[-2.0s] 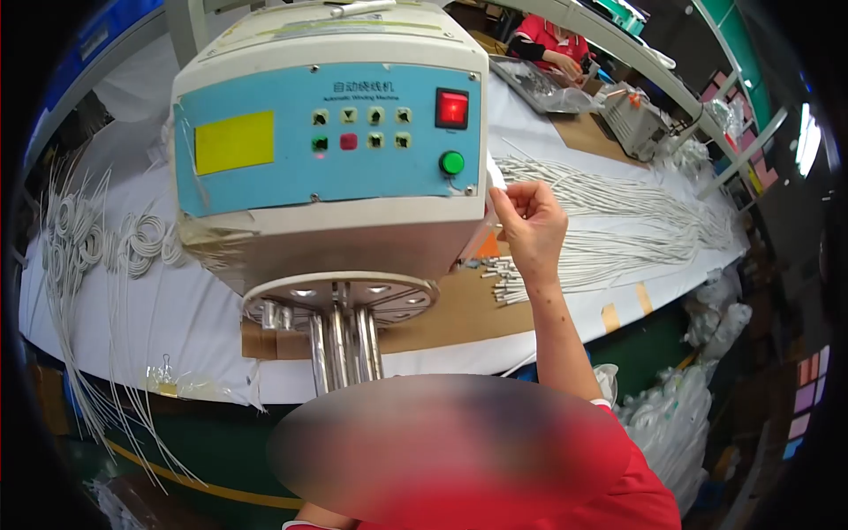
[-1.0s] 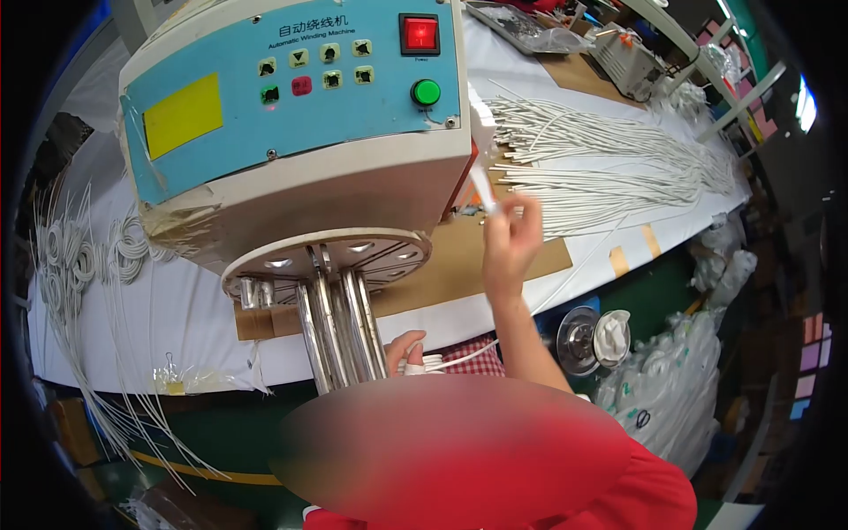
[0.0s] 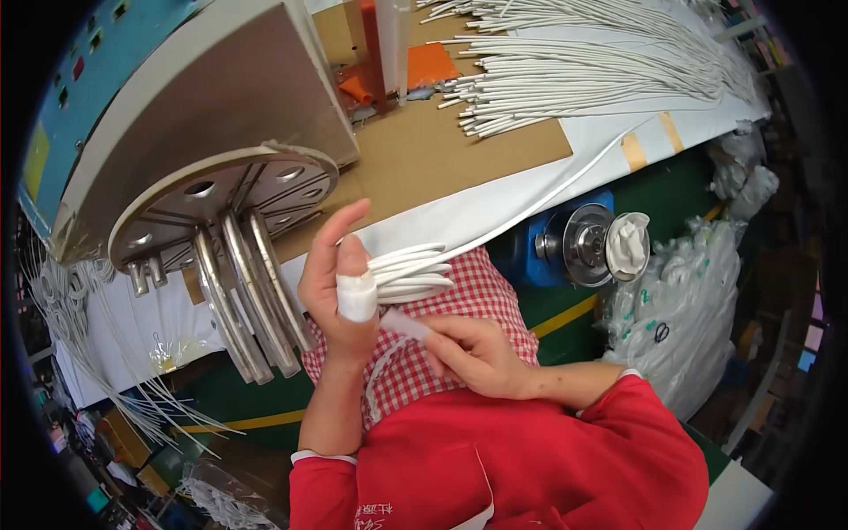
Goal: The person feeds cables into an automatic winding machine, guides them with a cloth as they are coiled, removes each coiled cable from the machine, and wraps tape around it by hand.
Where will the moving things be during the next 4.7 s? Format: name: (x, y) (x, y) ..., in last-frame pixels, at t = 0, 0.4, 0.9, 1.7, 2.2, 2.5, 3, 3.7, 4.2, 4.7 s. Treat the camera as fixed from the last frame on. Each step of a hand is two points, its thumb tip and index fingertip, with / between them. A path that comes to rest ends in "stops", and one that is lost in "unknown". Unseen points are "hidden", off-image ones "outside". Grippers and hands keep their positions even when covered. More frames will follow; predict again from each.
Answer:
white cable: (408, 272) (419, 294) (418, 352) (422, 369) (430, 389) (438, 388) (429, 379) (420, 367) (429, 390) (493, 405)
white tape strip: (404, 325) (376, 271) (403, 420) (449, 371) (434, 351) (430, 355) (421, 393) (419, 358) (439, 389) (495, 432)
left hand: (356, 242)/(355, 205) (356, 269)/(393, 273) (403, 342)/(399, 349) (414, 352)/(408, 323) (447, 407)/(417, 380) (447, 410)/(421, 394) (442, 412)/(416, 397) (404, 336)/(417, 367) (465, 405)/(432, 389) (507, 446)/(464, 412)
right hand: (433, 337)/(409, 323) (403, 325)/(379, 297) (403, 408)/(393, 407) (419, 348)/(418, 340) (421, 381)/(436, 375) (421, 380)/(431, 381) (417, 318)/(406, 318) (422, 361)/(424, 356) (443, 393)/(447, 378) (439, 348)/(422, 369)

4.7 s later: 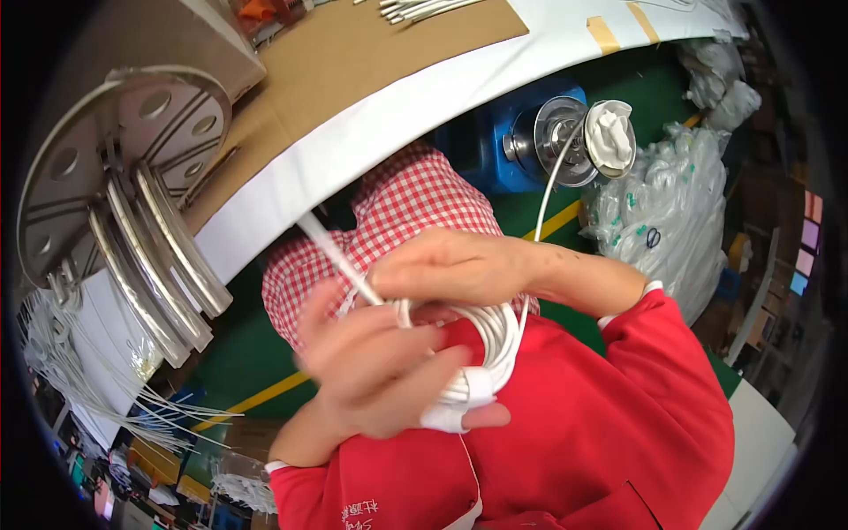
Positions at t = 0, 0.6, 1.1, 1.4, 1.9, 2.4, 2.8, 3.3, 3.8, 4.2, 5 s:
white cable: (470, 344) (342, 279) (365, 275) (324, 301) (129, 326) (55, 293) stops
white tape strip: (477, 386) hidden hidden hidden (131, 365) hidden hidden hidden hidden hidden hidden
white cable: hidden hidden hidden hidden hidden hidden hidden (544, 6) (552, 35) (605, 45) (353, 245)
left hand: (497, 399)/(427, 364) (332, 237)/(337, 229) (352, 306)/(351, 315) (339, 258)/(343, 255) (110, 361)/(123, 338) (101, 349)/(92, 342) (303, 483)/(316, 464) outside (300, 526)/(195, 484) (150, 470)/(135, 432) (120, 432)/(142, 381)
right hand: (379, 278)/(368, 310) (324, 304)/(302, 253) (369, 200)/(335, 198) (313, 358)/(284, 327) (304, 349)/(272, 322) (296, 364)/(271, 348) (363, 184)/(345, 177) (519, 10)/outside (525, 25)/(541, 20) outside/(577, 15) (146, 444)/(135, 435)

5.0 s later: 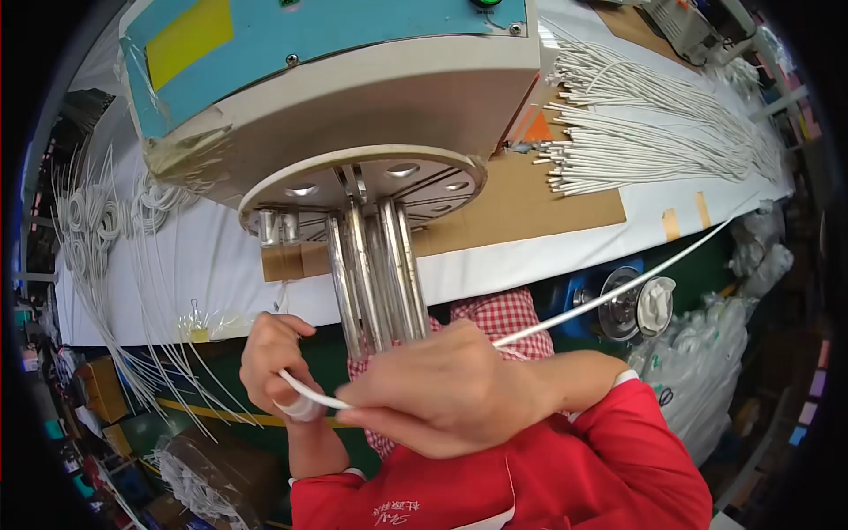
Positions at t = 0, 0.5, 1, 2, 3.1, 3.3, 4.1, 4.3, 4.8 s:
white cable: (530, 331) (503, 221) (544, 195) (424, 240) (377, 309) (378, 312) (389, 305) (390, 305) (379, 306)
crumpled white cloth: (656, 305) (656, 305) (656, 305) (491, 254) (471, 281) (471, 286) (474, 284) (473, 284) (465, 299)
left hand: (289, 382)/(309, 353) (264, 239)/(291, 248) (264, 305)/(276, 306) (435, 191)/(449, 149) (303, 343)/(291, 326) (304, 341)/(301, 328) (307, 338)/(303, 324) (305, 337)/(299, 322) (378, 325)/(360, 301)
right hand: (365, 402)/(369, 391) (311, 233)/(336, 228) (651, 268)/(665, 253) (484, 275)/(489, 243) (483, 304)/(477, 282) (478, 304)/(473, 282) (463, 306)/(465, 283) (460, 307)/(461, 285) (475, 318)/(479, 299)

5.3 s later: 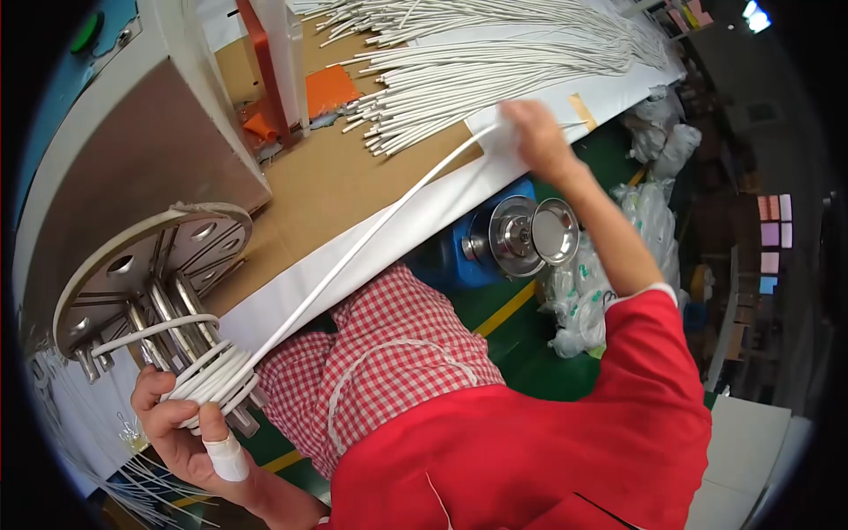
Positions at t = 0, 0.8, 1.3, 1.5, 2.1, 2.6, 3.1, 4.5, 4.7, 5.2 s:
white cable: (216, 378) (214, 380) (194, 398) (197, 396) (223, 378) (301, 446) (357, 328) (346, 294) (338, 285) (339, 349)
crumpled white cloth: (507, 136) (558, 226) stops
left hand: (207, 405)/(188, 406) (206, 405)/(175, 396) (163, 413)/(171, 335) (161, 424)/(166, 346) (301, 417)/(182, 331) (334, 452)/(265, 437) (385, 297)/(340, 270) (342, 256)/(328, 271) (337, 253)/(319, 269) (322, 331)/(322, 347)
right hand: (515, 129)/(501, 105) (554, 189)/(559, 164) (235, 393)/(172, 379) (233, 397)/(192, 351) (249, 363)/(213, 314) (310, 434)/(271, 392) (332, 289)/(305, 236) (341, 255)/(326, 243) (333, 252)/(321, 245) (324, 304)/(306, 302)

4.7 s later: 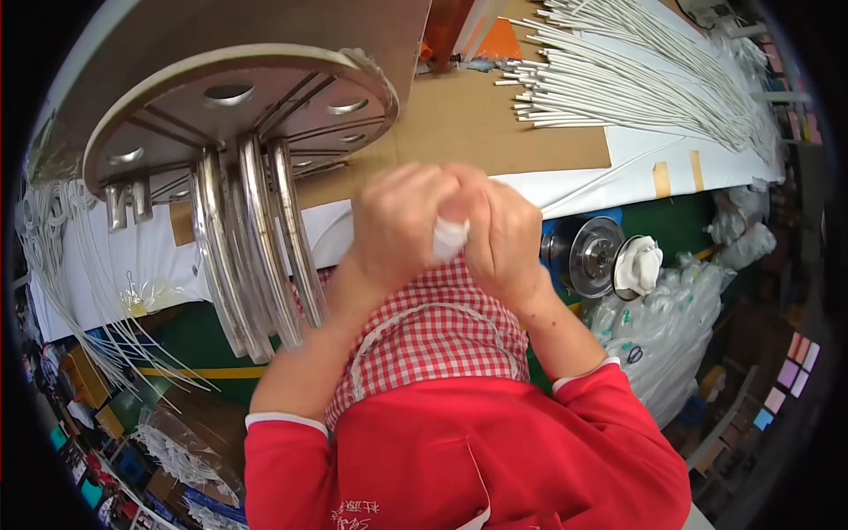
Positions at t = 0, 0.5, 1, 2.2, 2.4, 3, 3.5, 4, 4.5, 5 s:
white cable: (457, 232) (431, 299) (397, 288) (402, 287) (458, 314) (472, 279) (460, 261) (430, 315) (436, 358) (434, 366)
white tape strip: hidden hidden hidden (473, 146) (474, 225) (498, 315) (402, 222) (428, 394) (438, 312) (465, 380)
left hand: (474, 198)/(442, 206) (423, 273)/(409, 289) (366, 254)/(366, 269) (393, 269)/(392, 227) (455, 290)/(465, 232) (457, 269)/(464, 239) (396, 229)/(406, 195) (418, 295)/(404, 309) (432, 370)/(427, 339) (434, 355)/(418, 334)
right hand: (468, 196)/(453, 183) (439, 246)/(415, 235) outside (497, 220)/(504, 220) (491, 310)/(504, 307) (489, 333)/(470, 309) (429, 282)/(406, 258) (435, 402)/(418, 389) (438, 304)/(423, 311) (430, 347)/(432, 338)

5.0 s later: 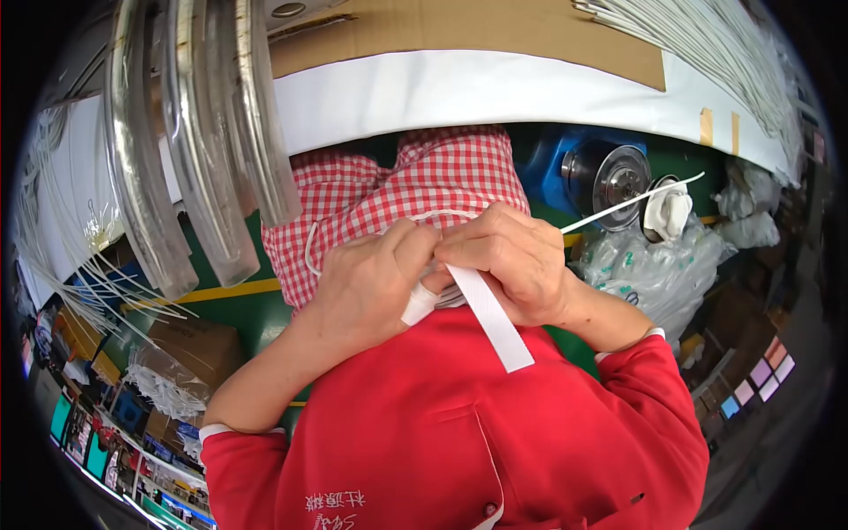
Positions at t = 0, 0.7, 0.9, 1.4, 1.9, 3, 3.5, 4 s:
white cable: (448, 291) (467, 320) (464, 326) (459, 313) (441, 266) (467, 281) (488, 327) (649, 319)
white tape strip: (490, 315) (489, 282) (459, 291) (448, 335) (446, 260) (485, 260) (500, 336) (627, 403)
left hand: (447, 275)/(429, 246) (482, 353)/(450, 324) (474, 360)/(451, 333) (464, 356)/(439, 330) (442, 183)/(421, 267) (482, 235)/(460, 272) (510, 374)/(483, 333) (586, 421)/(629, 289)
right hand: (447, 266)/(453, 253) (467, 311)/(479, 302) (457, 314)/(467, 310) (458, 234)/(442, 205) (455, 278)/(448, 266) (484, 262)/(494, 254) (505, 351)/(497, 309) (698, 252)/(652, 213)

